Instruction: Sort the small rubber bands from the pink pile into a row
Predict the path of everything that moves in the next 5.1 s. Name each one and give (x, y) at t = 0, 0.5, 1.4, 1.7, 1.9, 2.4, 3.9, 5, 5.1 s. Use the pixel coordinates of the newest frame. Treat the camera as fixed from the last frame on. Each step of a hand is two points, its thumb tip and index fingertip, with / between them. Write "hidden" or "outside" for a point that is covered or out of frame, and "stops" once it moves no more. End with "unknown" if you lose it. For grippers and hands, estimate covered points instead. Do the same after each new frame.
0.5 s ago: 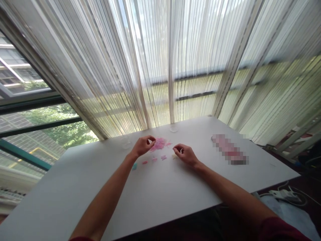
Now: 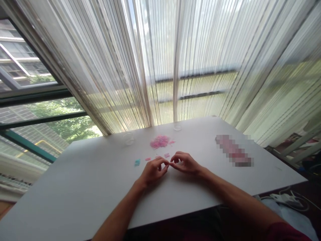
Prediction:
small pale yellow rubber band: (169, 163) (169, 165) (170, 164) (170, 164) (169, 164) (170, 162) (180, 149) (180, 154) hidden
right hand: (171, 164)/(172, 164) (170, 165)/(170, 166) (172, 164)/(172, 166) (172, 165)/(171, 165) (171, 165)/(170, 165) (172, 163)/(171, 165) (181, 149)/(180, 149) (183, 152)/(182, 154) (183, 151)/(181, 152)

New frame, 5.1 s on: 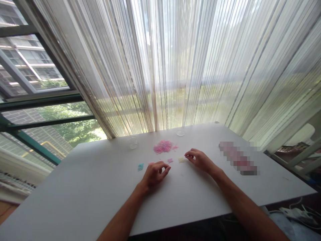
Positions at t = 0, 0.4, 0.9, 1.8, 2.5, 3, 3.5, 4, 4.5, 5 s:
small light pink rubber band: hidden hidden hidden (159, 144) (168, 164) (171, 169) (171, 170) (171, 170) (177, 155) (178, 149)
left hand: (169, 168)/(169, 171) (158, 147)/(160, 144) (160, 147)/(161, 147) (158, 145)/(160, 145) (168, 165)/(168, 165) (169, 170)/(171, 171) (169, 171)/(170, 172) (169, 171)/(171, 172) (167, 167)/(167, 167) (162, 156)/(164, 153)
right hand: (186, 157)/(184, 158) (185, 156)/(183, 157) (185, 155)/(184, 157) (185, 156)/(184, 158) (176, 167)/(173, 162) (174, 172)/(172, 171) (175, 171)/(174, 174) (174, 171)/(174, 173) (179, 156)/(178, 158) (180, 150)/(179, 150)

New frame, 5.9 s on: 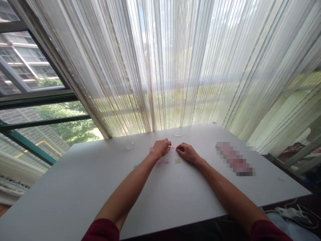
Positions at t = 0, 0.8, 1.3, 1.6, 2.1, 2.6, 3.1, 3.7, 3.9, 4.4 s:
small pink rubber band: hidden (171, 143) (170, 143) (166, 150) (164, 171) (166, 171) (165, 172) stops
left hand: (170, 147)/(170, 146) (170, 145)/(170, 146) (168, 145)/(169, 145) (165, 151)/(166, 151) (163, 172)/(164, 171) (164, 174)/(165, 174) (163, 174)/(163, 175) (163, 175)/(163, 176) stops
right hand: (177, 150)/(176, 151) (177, 149)/(176, 150) (177, 149)/(176, 150) (176, 147)/(176, 149) (167, 170)/(166, 172) (168, 172)/(167, 174) stops

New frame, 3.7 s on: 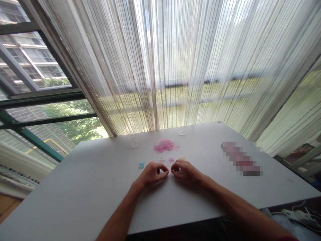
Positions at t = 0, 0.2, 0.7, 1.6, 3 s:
small pink rubber band: (170, 171) (170, 171) (169, 172) (161, 165) (159, 164)
left hand: (168, 173)/(168, 175) (167, 173)/(167, 174) (167, 174)/(166, 175) (159, 165)/(161, 165) (158, 165)/(159, 165)
right hand: (174, 172)/(172, 173) (174, 172)/(173, 173) (174, 172)/(173, 173) (176, 167)/(174, 167) (172, 168)/(171, 169)

